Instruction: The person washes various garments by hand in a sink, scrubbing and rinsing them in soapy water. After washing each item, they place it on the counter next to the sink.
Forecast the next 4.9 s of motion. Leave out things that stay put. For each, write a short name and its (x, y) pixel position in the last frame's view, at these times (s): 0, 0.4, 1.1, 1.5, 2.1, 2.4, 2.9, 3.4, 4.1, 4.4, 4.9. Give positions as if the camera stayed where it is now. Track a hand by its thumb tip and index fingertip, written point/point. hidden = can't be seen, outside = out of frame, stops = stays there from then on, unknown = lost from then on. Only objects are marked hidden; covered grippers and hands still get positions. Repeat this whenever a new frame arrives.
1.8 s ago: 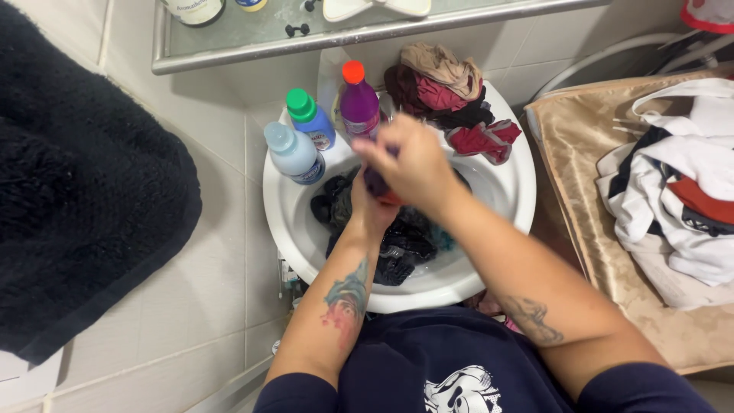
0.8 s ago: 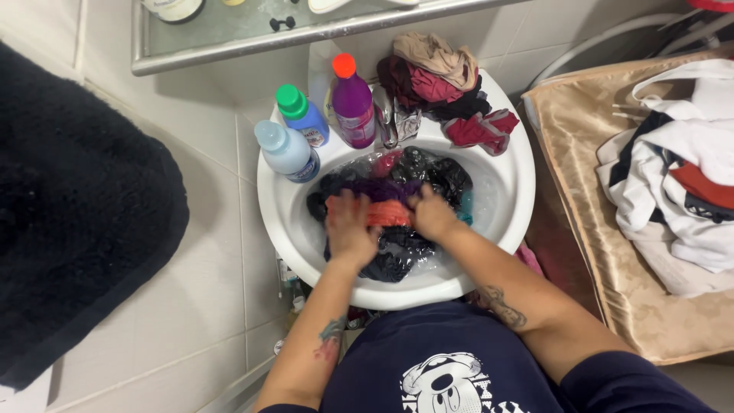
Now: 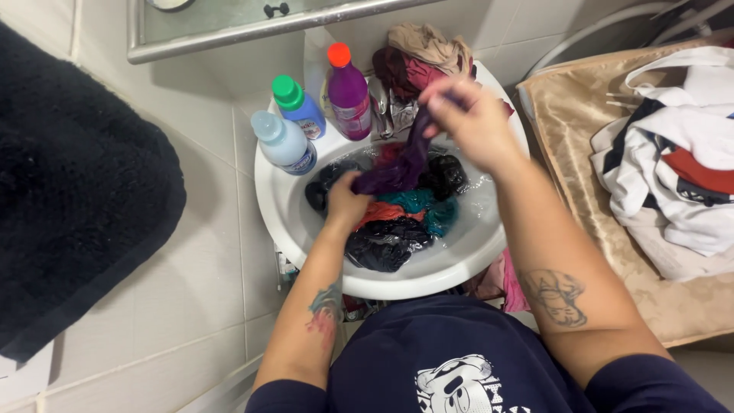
purple and orange garment: (392, 178) (353, 209) (388, 142) (398, 196) (386, 186) (401, 185) (378, 190) (420, 146) (481, 82) (475, 92) (465, 105)
left hand: (371, 192)/(363, 174) (328, 208)/(305, 176) (381, 173)/(366, 148) (399, 182)/(388, 172) (377, 163)/(394, 166) (397, 165)/(392, 166) (379, 169)/(391, 168) (422, 230)/(434, 227) (375, 227)/(370, 224) (357, 247)/(351, 245) (359, 247)/(348, 245)
right hand: (430, 106)/(423, 104) (373, 232)/(370, 210) (454, 79)/(439, 89) (409, 168)/(394, 176) (385, 184)/(391, 182) (413, 148)/(390, 164) (372, 192)/(380, 190) (395, 267)/(396, 261) (473, 101)/(496, 93) (466, 121)/(487, 103) (459, 116)/(478, 99)

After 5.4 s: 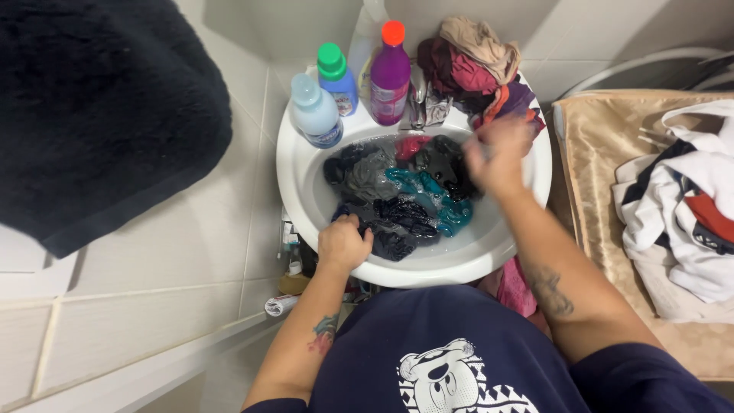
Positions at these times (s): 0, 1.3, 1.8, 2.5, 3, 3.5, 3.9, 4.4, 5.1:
teal garment: (436, 198) (422, 171) (401, 180) (421, 140) (418, 196) (390, 201) (391, 195) (398, 182) (419, 138)
left hand: (369, 229)/(356, 227) (370, 232)/(358, 230) (370, 234)/(359, 232) (383, 132)/(420, 131) (410, 175)/(420, 185) (371, 215)/(376, 206) (348, 185)/(348, 175) (337, 174)/(351, 159) (416, 174)/(404, 159)
right hand: (469, 144)/(479, 134) (431, 159)/(436, 143) (407, 199)/(407, 180) (413, 100)/(435, 98) (419, 151)/(425, 154) (414, 207)/(413, 199) (429, 197)/(437, 189) (453, 184)/(456, 154) (435, 129)/(427, 99)

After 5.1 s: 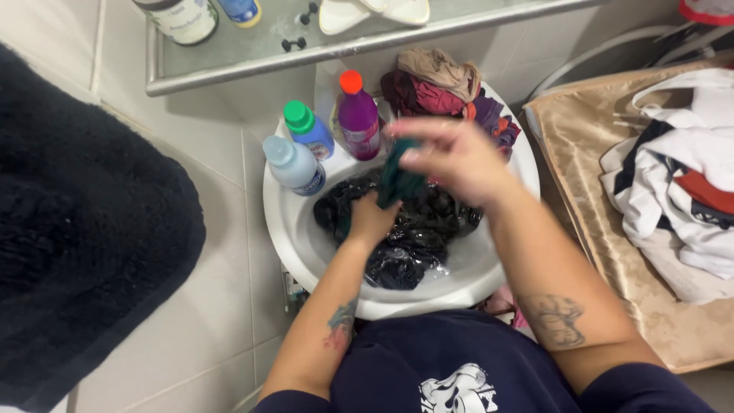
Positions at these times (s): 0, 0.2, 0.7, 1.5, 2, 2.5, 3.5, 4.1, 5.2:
teal garment: (399, 172) (411, 164) (392, 226) (397, 224) (415, 198) (434, 169) (424, 61) (438, 65) (438, 65)
dark olive garment: (434, 209) (434, 209) (434, 209) (434, 209) (434, 209) (434, 209) (434, 209) (434, 209) (400, 225)
left hand: (405, 203)/(390, 190) (388, 191)/(380, 178) (399, 203)/(399, 210) (388, 173)/(390, 191) (396, 181)/(398, 201) (378, 232)/(363, 224) (364, 256)/(356, 268) stops
right hand: (411, 166)/(397, 138) (462, 124)/(448, 118) (380, 248)/(374, 227) (395, 225)/(387, 216) (385, 243)/(392, 233) (427, 187)/(439, 158) (437, 94)/(427, 60) (407, 161)/(414, 153) (429, 201)/(403, 192)

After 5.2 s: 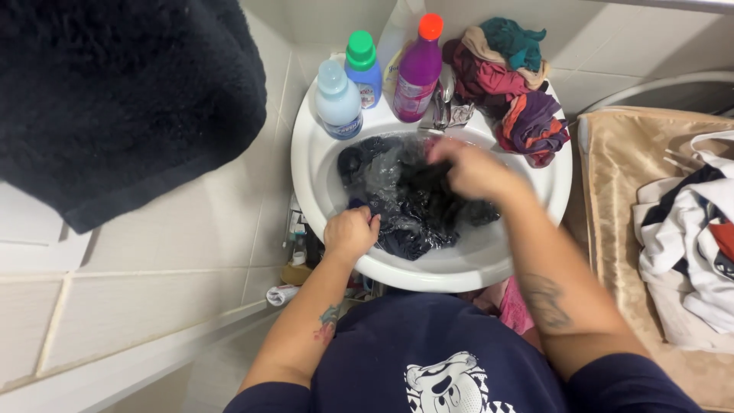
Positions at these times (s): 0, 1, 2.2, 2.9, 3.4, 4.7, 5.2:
dark olive garment: (428, 189) (448, 153) (423, 186) (462, 146) (432, 163) (417, 182) (413, 197)
left hand: (377, 218)/(366, 225) (407, 136)/(436, 136) (402, 210)/(403, 180) (451, 166)/(439, 136) (412, 142)/(416, 142) (437, 165)/(447, 167) (444, 231)/(473, 232)
right hand: (458, 178)/(435, 162) (465, 92)/(460, 97) (429, 205)/(439, 183) (507, 123)/(495, 136) (436, 146)/(434, 152) (406, 202)/(406, 196) (392, 262)/(397, 254)

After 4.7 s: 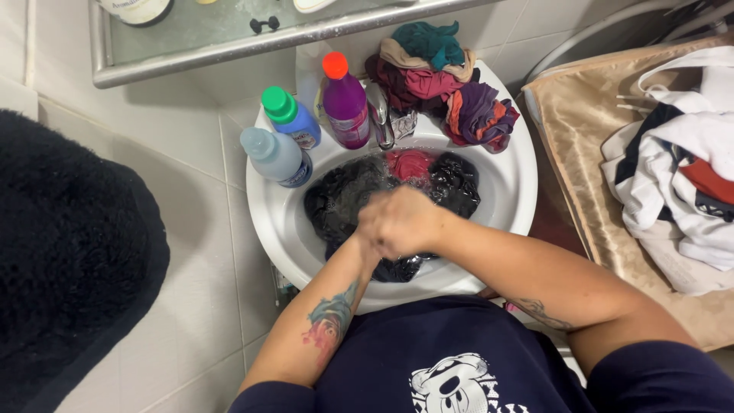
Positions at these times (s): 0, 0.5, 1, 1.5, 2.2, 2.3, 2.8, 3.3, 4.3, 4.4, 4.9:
dark olive garment: (376, 218) (378, 230) (380, 241) (428, 44) (413, 60) (419, 62) stops
grey garment: (359, 187) (359, 187) (359, 187) (359, 187) (359, 187) (359, 187) (366, 199) (354, 230) (379, 204) (381, 203) (393, 189)
left hand: (396, 184)/(407, 183) (425, 246)/(454, 237) (414, 210)/(415, 196) (363, 258)/(351, 249) (357, 256)/(347, 259) (358, 256)/(347, 258) (358, 259)/(348, 262) (362, 259)/(351, 261) (361, 259)/(350, 262) (360, 260)/(350, 262) (386, 213)/(380, 199)
right hand: (373, 238)/(371, 233) (380, 301)/(383, 290) (384, 273)/(370, 262) (417, 65)/(433, 28) (409, 106)/(409, 40) (413, 105)/(414, 52) (399, 208)/(390, 189) (364, 179)/(379, 161) (396, 231)/(398, 212) (396, 224)/(394, 206) (399, 138)/(409, 160)

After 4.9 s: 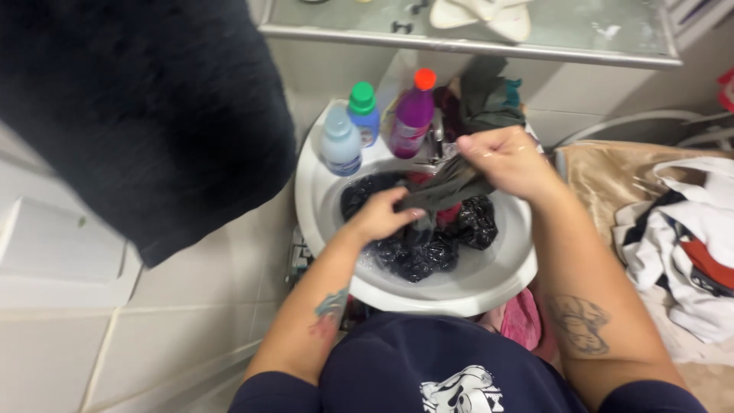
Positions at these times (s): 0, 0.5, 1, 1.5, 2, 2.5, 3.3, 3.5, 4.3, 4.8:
grey garment: (442, 187) (430, 202) (393, 214) (419, 190) (454, 150) (405, 220) (449, 166) (430, 186) (422, 188) (424, 193)
left hand: (420, 214)/(416, 202) (388, 170)/(393, 176) (394, 243)/(397, 208) (417, 233)/(403, 188) (355, 169)/(364, 159) (379, 244)/(392, 215) (416, 194)/(410, 159) (429, 196)/(426, 155) (419, 173)/(430, 179) (403, 165)/(410, 172)
right hand: (462, 145)/(462, 167) (478, 209)/(486, 213) (413, 241)/(420, 224) (436, 166)/(442, 172) (537, 97)/(547, 109) (420, 230)/(411, 208) (512, 144)/(508, 134) (454, 169)/(417, 180) (421, 208)/(428, 203) (436, 176)/(434, 181)

